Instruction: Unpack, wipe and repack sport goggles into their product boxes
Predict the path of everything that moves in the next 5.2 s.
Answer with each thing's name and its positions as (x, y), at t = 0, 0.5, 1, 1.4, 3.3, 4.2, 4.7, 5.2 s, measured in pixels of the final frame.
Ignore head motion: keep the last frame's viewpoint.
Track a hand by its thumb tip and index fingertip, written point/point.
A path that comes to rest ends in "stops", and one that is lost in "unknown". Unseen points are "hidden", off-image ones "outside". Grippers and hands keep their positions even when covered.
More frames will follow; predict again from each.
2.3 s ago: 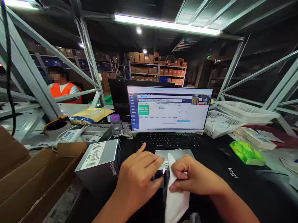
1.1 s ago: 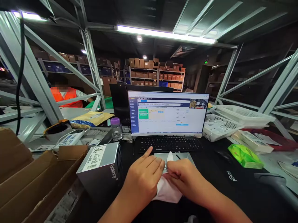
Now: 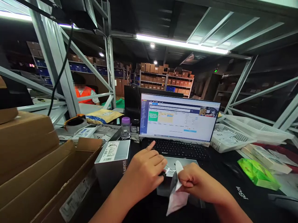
black-framed sport goggles: (169, 174) (172, 151) (179, 153) (181, 150) (187, 153) (178, 154) (187, 151) (180, 150)
white wiping cloth: (177, 192) (178, 163) (182, 172) (187, 165) (194, 165) (175, 170) (197, 166) (221, 152)
left hand: (165, 167)/(168, 169) (155, 157)/(164, 140) (168, 167)/(176, 157) (167, 164)/(174, 159) (179, 173)/(182, 168) (172, 167)/(171, 161) (176, 166)/(182, 166) (168, 162)/(175, 162)
right hand: (176, 189)/(194, 183) (185, 160)/(200, 167) (177, 164)/(193, 175) (189, 151)/(195, 161) (201, 147)/(203, 159) (177, 164)/(193, 182) (200, 154)/(209, 161) (224, 143)/(240, 154)

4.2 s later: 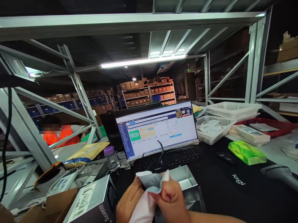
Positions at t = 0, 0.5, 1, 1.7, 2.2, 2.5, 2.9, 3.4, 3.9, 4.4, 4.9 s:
black-framed sport goggles: (153, 173) (158, 168) (151, 169) (162, 203) (156, 204) (161, 201) (163, 196) (158, 197) (157, 197) (159, 199) (158, 190)
white wiping cloth: (149, 195) (167, 182) (188, 155) (179, 203) (182, 209) outside (186, 207) (179, 200) (169, 215) (169, 211) (174, 176)
left hand: (149, 192)/(149, 184) (151, 189)/(156, 187) (141, 190)/(145, 187) (162, 209)/(158, 220) (156, 210)/(156, 214) (160, 206)/(162, 216) (160, 205)/(162, 205) (155, 201)/(158, 202) (157, 201)/(157, 207) (159, 200)/(160, 205) (155, 192)/(156, 191)
right hand: (149, 188)/(171, 201) (164, 168)/(182, 169) (187, 146)/(205, 150) (176, 210)/(188, 186) (179, 217)/(189, 192) (169, 213)/(177, 206) (185, 215)/(192, 185) (180, 213)/(188, 182) (163, 217)/(177, 199) (164, 208)/(179, 194) (171, 172)/(185, 162)

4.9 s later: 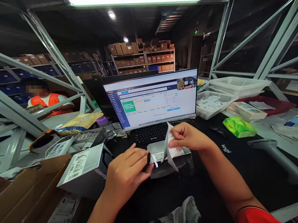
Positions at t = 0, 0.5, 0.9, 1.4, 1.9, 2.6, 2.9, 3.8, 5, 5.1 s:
black-framed sport goggles: (153, 160) (139, 139) (139, 141) (148, 143) (149, 140) (142, 144) (149, 138) (141, 161) (135, 147) (134, 148)
white wiping cloth: (171, 149) (185, 124) (156, 143) (147, 161) (154, 155) (147, 163) (161, 151) (159, 162) (201, 139) (198, 133)
silver open box tray: (167, 156) (167, 156) (167, 156) (167, 156) (167, 156) (167, 156) (167, 156) (167, 156) (167, 156) (159, 150)
left hand: (150, 161)/(151, 161) (134, 152)/(136, 150) (136, 152)/(136, 150) (143, 161)/(139, 154) (144, 162)/(149, 158) (142, 159)/(140, 155) (154, 160)/(150, 143) (135, 160)/(139, 153) (127, 147)/(124, 142) (124, 146)/(121, 141)
right hand: (169, 145)/(185, 136) (191, 110)/(204, 118) (166, 128)/(170, 136) (144, 160)/(162, 162) (158, 142)/(162, 144) (145, 154)/(164, 157) (157, 139)/(178, 140) (154, 163)/(170, 159) (181, 133)/(178, 127) (175, 160)/(169, 148)

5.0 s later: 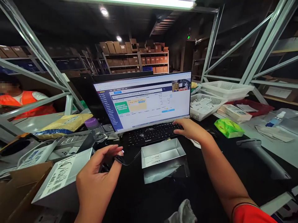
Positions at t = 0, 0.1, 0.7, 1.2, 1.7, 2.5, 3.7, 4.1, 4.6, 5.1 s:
black-framed sport goggles: (129, 152) (129, 152) (124, 152) (121, 152) (120, 152) (124, 151) (139, 152) (154, 133) (141, 140) (160, 121)
white wiping cloth: (196, 141) (190, 137) stops
silver open box tray: (163, 155) (160, 155) (170, 146) (179, 147) stops
frosted plastic sleeve: (161, 173) (161, 173) (161, 173) (161, 173) (145, 167) (133, 177) (145, 173) (145, 173) (145, 173) (149, 160)
left hand: (120, 151)/(117, 146) (117, 151)/(114, 145) (111, 152)/(109, 145) (108, 154)/(106, 146) (107, 156)/(105, 148) (109, 156)/(108, 148) (128, 155)/(129, 145) (137, 155)/(126, 139) (124, 149)/(134, 145) (136, 152)/(133, 150)
right hand: (176, 135)/(174, 129) (171, 163)/(165, 151) (179, 150)/(177, 151) (162, 165)/(158, 155) (153, 161)/(156, 165) (152, 188)/(148, 189) (150, 153)/(150, 147) (169, 126)/(169, 123) (157, 139)/(156, 135) (177, 119)/(176, 116)

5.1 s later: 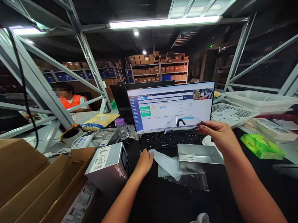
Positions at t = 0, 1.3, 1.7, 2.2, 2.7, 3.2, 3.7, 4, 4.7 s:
black-framed sport goggles: (182, 126) (182, 144) (172, 144) (173, 145) (189, 165) (220, 166) (225, 191) (219, 194) (237, 183)
frosted plastic sleeve: (166, 164) (166, 160) (158, 153) (161, 161) (165, 173) (181, 180) (180, 172) (181, 168) (172, 176)
left hand: (155, 153)/(152, 151) (157, 156)/(162, 152) (153, 153)/(156, 143) unknown
right hand: (199, 126)/(198, 124) (201, 142)/(199, 139) (186, 144)/(184, 145) (185, 145)/(184, 145) (211, 155)/(207, 155) (248, 170)/(242, 166) (252, 203)/(244, 199) (243, 212)/(236, 208) (268, 201)/(262, 196)

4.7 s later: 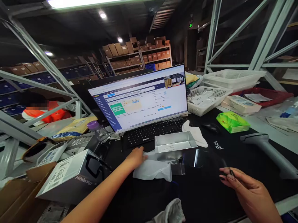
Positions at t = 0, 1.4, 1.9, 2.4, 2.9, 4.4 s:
black-framed sport goggles: (205, 164) (191, 149) (186, 151) (185, 170) (176, 172) (145, 189)
frosted plastic sleeve: (153, 169) (155, 180) (150, 172) (144, 173) (140, 173) (108, 198)
left hand: (147, 156)/(145, 152) (140, 152)/(139, 155) (156, 180)/(150, 180) (150, 195)/(149, 199) (139, 182)/(144, 187) (126, 188)/(130, 193)
right hand: (227, 175)/(224, 171) (209, 159)/(206, 156) (207, 160)/(206, 156) (208, 175)/(205, 172) (198, 180)/(196, 178) (167, 196)/(157, 196)

